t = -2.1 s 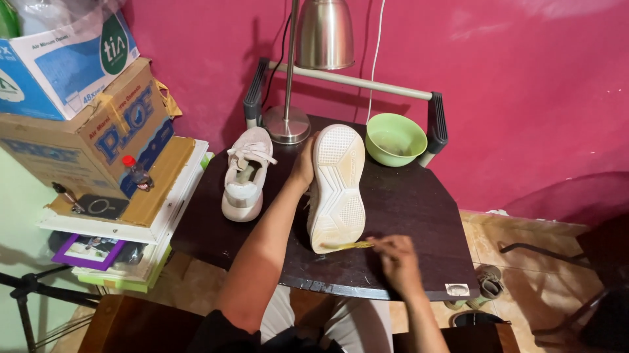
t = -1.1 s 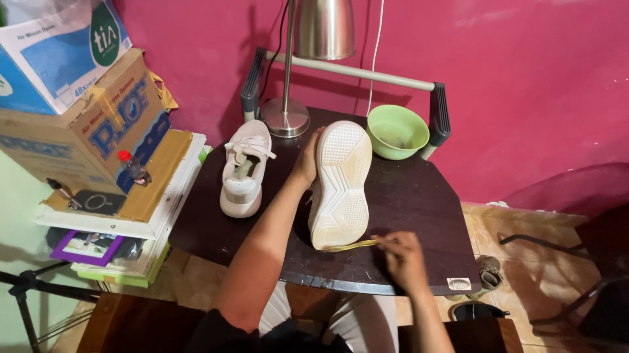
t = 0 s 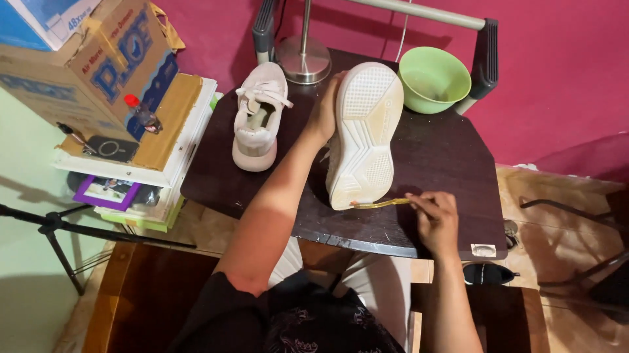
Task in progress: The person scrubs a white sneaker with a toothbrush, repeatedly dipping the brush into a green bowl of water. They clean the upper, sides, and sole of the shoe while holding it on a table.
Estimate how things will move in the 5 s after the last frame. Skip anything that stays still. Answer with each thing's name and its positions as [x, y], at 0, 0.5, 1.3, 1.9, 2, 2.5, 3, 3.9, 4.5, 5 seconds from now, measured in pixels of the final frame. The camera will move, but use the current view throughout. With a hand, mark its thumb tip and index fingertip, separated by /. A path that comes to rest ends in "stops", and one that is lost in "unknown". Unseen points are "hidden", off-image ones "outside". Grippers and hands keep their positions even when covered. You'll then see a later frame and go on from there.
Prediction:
yellow toothbrush: [386, 203] [379, 202] [380, 200] [367, 209] [395, 199] [399, 200] [388, 200] [393, 201] [378, 207] [390, 204]
left hand: [342, 76]/[361, 79] [332, 77]/[352, 81] [337, 78]/[356, 84] [331, 76]/[349, 80] [328, 76]/[347, 86] [330, 79]/[352, 78] [331, 79]/[353, 77] [333, 79]/[353, 80] [336, 78]/[356, 77] [339, 77]/[360, 79]
right hand: [415, 203]/[409, 197] [409, 201]/[402, 196] [407, 205]/[401, 196] [397, 213]/[387, 204] [422, 205]/[418, 194] [425, 206]/[420, 195] [413, 206]/[408, 197] [420, 207]/[414, 197] [413, 212]/[402, 205] [428, 212]/[413, 198]

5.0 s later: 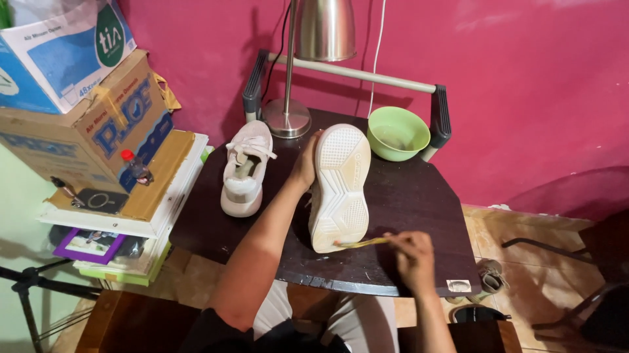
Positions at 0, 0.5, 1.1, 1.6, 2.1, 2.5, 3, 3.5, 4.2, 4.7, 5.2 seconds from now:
yellow toothbrush: [367, 242] [366, 242] [346, 250] [356, 247] [362, 246] [347, 252] [352, 248] [357, 246] [369, 246] stops
right hand: [402, 248]/[386, 236] [394, 245]/[386, 238] [375, 252]/[365, 244] [386, 254]/[373, 246] [396, 252]/[380, 243] [377, 253]/[364, 246] [383, 249]/[371, 241] [387, 250]/[374, 244] [399, 250]/[387, 240] stops

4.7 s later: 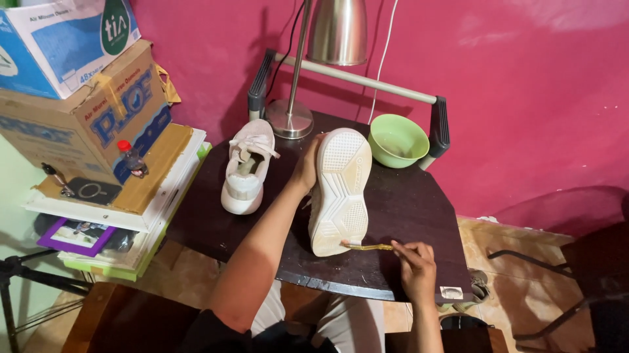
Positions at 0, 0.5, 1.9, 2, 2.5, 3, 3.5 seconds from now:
white sneaker: [341, 191] [343, 191] [340, 204] [343, 203] [350, 196] [345, 189] [344, 186]
yellow toothbrush: [374, 247] [370, 248] [411, 139] [407, 138] [417, 145] [410, 220] [366, 243]
left hand: [317, 136]/[334, 138] [324, 134]/[341, 137] [310, 174]/[322, 162] [313, 172]/[324, 162] [329, 148]/[345, 150] [327, 132]/[341, 134] [325, 130]/[339, 141]
right hand: [397, 252]/[392, 242] [394, 252]/[387, 242] [427, 142]/[424, 142] [424, 141]/[420, 141] [429, 159]/[422, 157] [428, 245]/[418, 234] [397, 261]/[387, 249]

